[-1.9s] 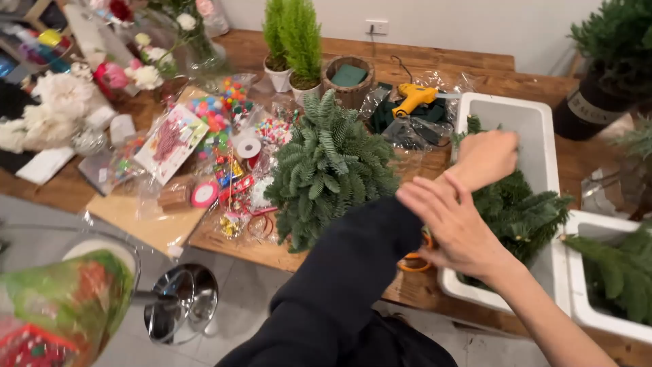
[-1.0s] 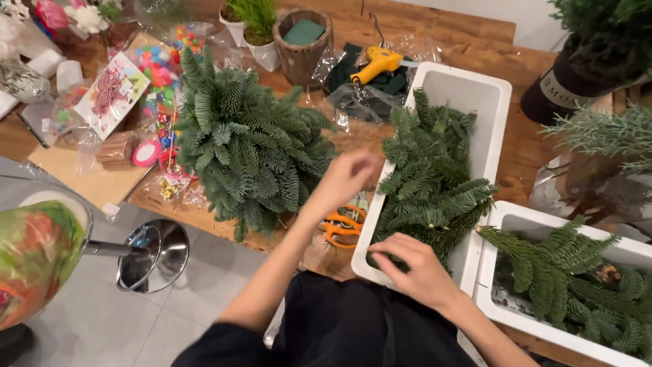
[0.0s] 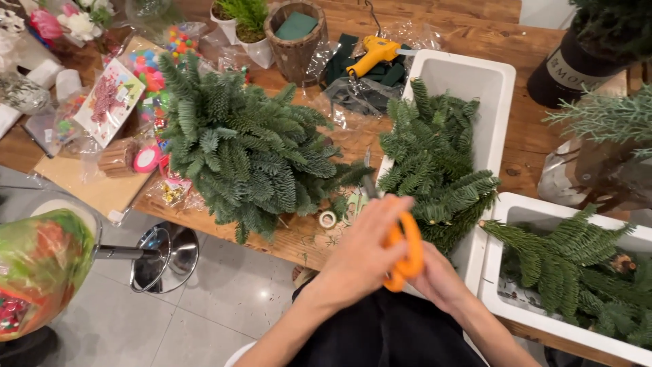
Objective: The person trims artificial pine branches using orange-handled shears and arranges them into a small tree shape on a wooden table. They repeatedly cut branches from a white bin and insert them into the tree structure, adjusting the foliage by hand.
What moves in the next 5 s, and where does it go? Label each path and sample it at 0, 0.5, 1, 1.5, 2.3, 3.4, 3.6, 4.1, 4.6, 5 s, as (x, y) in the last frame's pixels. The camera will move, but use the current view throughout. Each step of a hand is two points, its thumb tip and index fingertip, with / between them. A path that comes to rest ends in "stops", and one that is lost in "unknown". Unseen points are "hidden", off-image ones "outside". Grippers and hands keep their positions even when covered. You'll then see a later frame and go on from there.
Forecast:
orange-handled shears: (397, 240) (480, 243) (480, 244) (485, 247) (490, 242) (541, 189) (542, 189) (536, 187) (526, 183) (535, 189)
left hand: (405, 244)/(412, 205) (415, 199)/(437, 197) (403, 155)/(394, 120) (416, 181)/(437, 151) (435, 124)/(437, 128) (447, 117)/(460, 97) (449, 108)/(454, 107) (485, 66)/(468, 77) (480, 49)/(470, 66) (459, 88)/(454, 86)
right hand: (403, 249)/(387, 251) (455, 266)/(448, 246) (464, 250)/(450, 246) (469, 250)/(453, 249) (474, 243)/(459, 247) (521, 185)/(502, 202) (522, 184)/(505, 200) (510, 182)/(497, 201) (506, 179)/(489, 196) (513, 185)/(497, 201)

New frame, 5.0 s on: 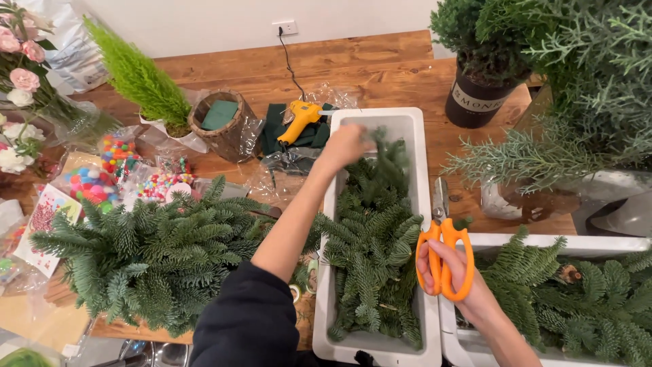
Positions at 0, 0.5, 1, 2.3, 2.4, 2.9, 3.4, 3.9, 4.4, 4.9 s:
orange-handled shears: (444, 247) (452, 251) (452, 251) (454, 254) (454, 254) (427, 225) (418, 213) (404, 199) (369, 196) (339, 210)
small pine sprig: hidden hidden hidden (387, 156) (386, 156) (385, 179) (362, 230) (360, 249) (249, 228) (136, 257)
left hand: (370, 146)/(366, 145) (332, 131)/(343, 132) (355, 155)/(364, 158) (367, 155)/(370, 143) (376, 149)/(361, 140) (371, 180)/(371, 171) (316, 248)/(350, 230) (343, 273)/(341, 252) (267, 257)/(262, 240) (157, 257)/(172, 248)
right hand: (429, 242)/(421, 260) (439, 244)/(427, 262) (439, 245)/(428, 261) (441, 247)/(431, 268) (439, 246)/(429, 266) (400, 227)/(400, 231) (383, 214)/(389, 210) (370, 213)/(376, 201) (341, 210)/(339, 201) (313, 227)/(313, 219)

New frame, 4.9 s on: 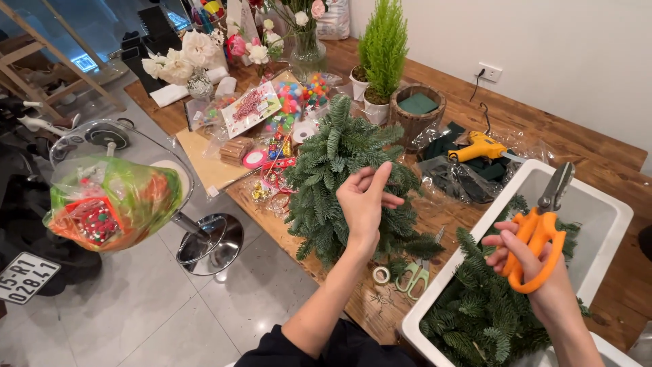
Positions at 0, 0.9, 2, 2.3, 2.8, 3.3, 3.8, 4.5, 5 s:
orange-handled shears: (538, 234) (553, 245) (408, 127) (414, 129) (411, 129) (386, 138) (410, 158) (453, 222) (522, 339)
small pine sprig: (369, 158) (367, 146) (360, 138) (359, 132) (347, 123) (355, 129) (362, 136) (427, 113) (546, 213)
left hand: (388, 167)/(388, 169) (374, 155)/(380, 160) (347, 143)/(375, 154) (334, 218)/(338, 219) (344, 88)/(366, 94) (361, 135)/(376, 136) (358, 130)/(373, 139) (422, 109)/(416, 112) (537, 211)/(523, 216)
right hand: (503, 231)/(496, 227) (519, 239)/(509, 233) (372, 136)/(392, 138) (375, 136)/(392, 136) (377, 134)/(390, 135) (362, 126)/(372, 139) (392, 145)/(403, 158) (462, 208)/(422, 217) (531, 348)/(486, 323)

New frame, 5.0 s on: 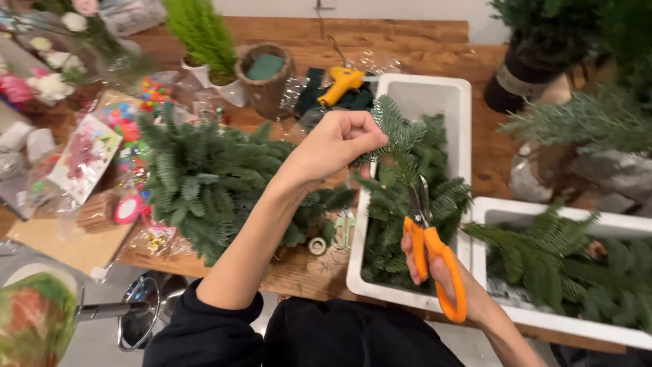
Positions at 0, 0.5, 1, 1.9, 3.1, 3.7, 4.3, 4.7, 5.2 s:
orange-handled shears: (431, 253) (446, 258) (444, 265) (453, 254) (456, 254) (457, 251) (454, 255) (459, 258) (459, 248)
small pine sprig: (395, 138) (420, 156) (413, 173) (426, 160) (426, 163) (426, 164) (423, 163) (420, 156) (428, 161)
left hand: (388, 139)/(379, 151) (415, 160)/(407, 171) (408, 176)/(405, 183) (420, 166)/(415, 175) (419, 169)/(418, 174) (419, 171)/(417, 178) (415, 168)/(415, 174) (411, 160)/(410, 165) (421, 169)/(419, 175)
right hand: (437, 261)/(404, 252) (439, 261)/(429, 268) (433, 258)/(432, 287) (455, 238)/(439, 269) (454, 243)/(442, 270) (456, 239)/(443, 269) (448, 242)/(448, 278) (470, 251)/(440, 275) (459, 240)/(442, 262)

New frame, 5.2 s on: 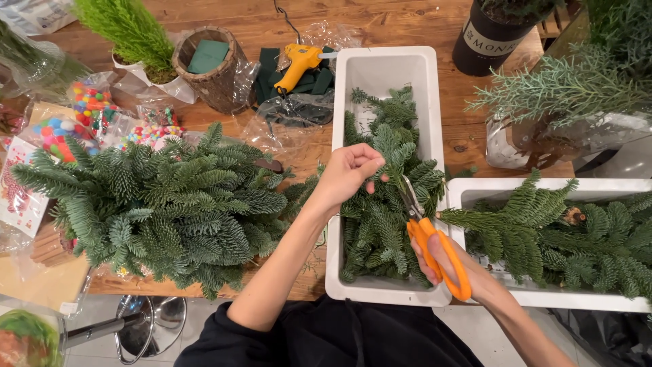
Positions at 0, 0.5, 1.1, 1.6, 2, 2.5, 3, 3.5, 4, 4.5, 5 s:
orange-handled shears: (431, 243) (427, 239) (453, 182) (453, 182) (440, 178) (433, 224) (435, 225) (430, 224) (370, 242) (393, 250) (405, 253)
small pine sprig: (390, 151) (391, 152) (391, 153) (384, 155) (358, 122) (372, 131) (378, 132) (350, 124) (266, 126) (314, 150) (339, 133)
left hand: (384, 161)/(383, 167) (384, 163)/(384, 169) (383, 165)/(386, 167) (395, 167)/(391, 187) (366, 134)/(365, 153) (373, 142)/(368, 153) (380, 146)/(372, 159) (354, 137)/(347, 159) (280, 138)/(287, 151) (327, 163)/(314, 182) (347, 147)/(338, 163)
right hand: (429, 238)/(416, 256) (414, 233)/(421, 259) (408, 178)/(430, 180) (403, 183)/(433, 182) (402, 184)/(417, 188) (442, 224)/(419, 241) (433, 222)/(436, 249) (430, 217)/(413, 240) (349, 262)/(356, 256) (355, 273)/(393, 272) (377, 261)/(400, 272)

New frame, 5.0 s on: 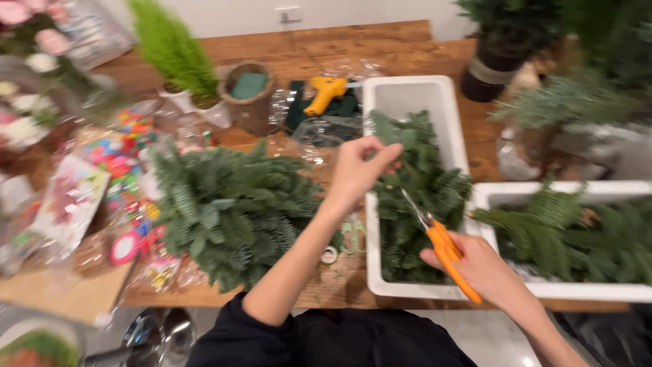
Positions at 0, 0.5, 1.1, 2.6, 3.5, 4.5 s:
orange-handled shears: (443, 250) (336, 291) (333, 264) (300, 248) stops
small pine sprig: (393, 136) (287, 160) (195, 142) (246, 180) (245, 179) (231, 180)
left hand: (401, 147)/(392, 161) (276, 178)/(280, 184) (178, 138)/(203, 154) (53, 101)/(66, 97) (162, 188)/(168, 185) (164, 188)/(169, 185)
right hand: (421, 255)/(443, 264) (329, 304)/(348, 296) (320, 248)/(326, 260) (219, 190)/(228, 187) (236, 192)/(241, 192) (236, 194)/(231, 195)

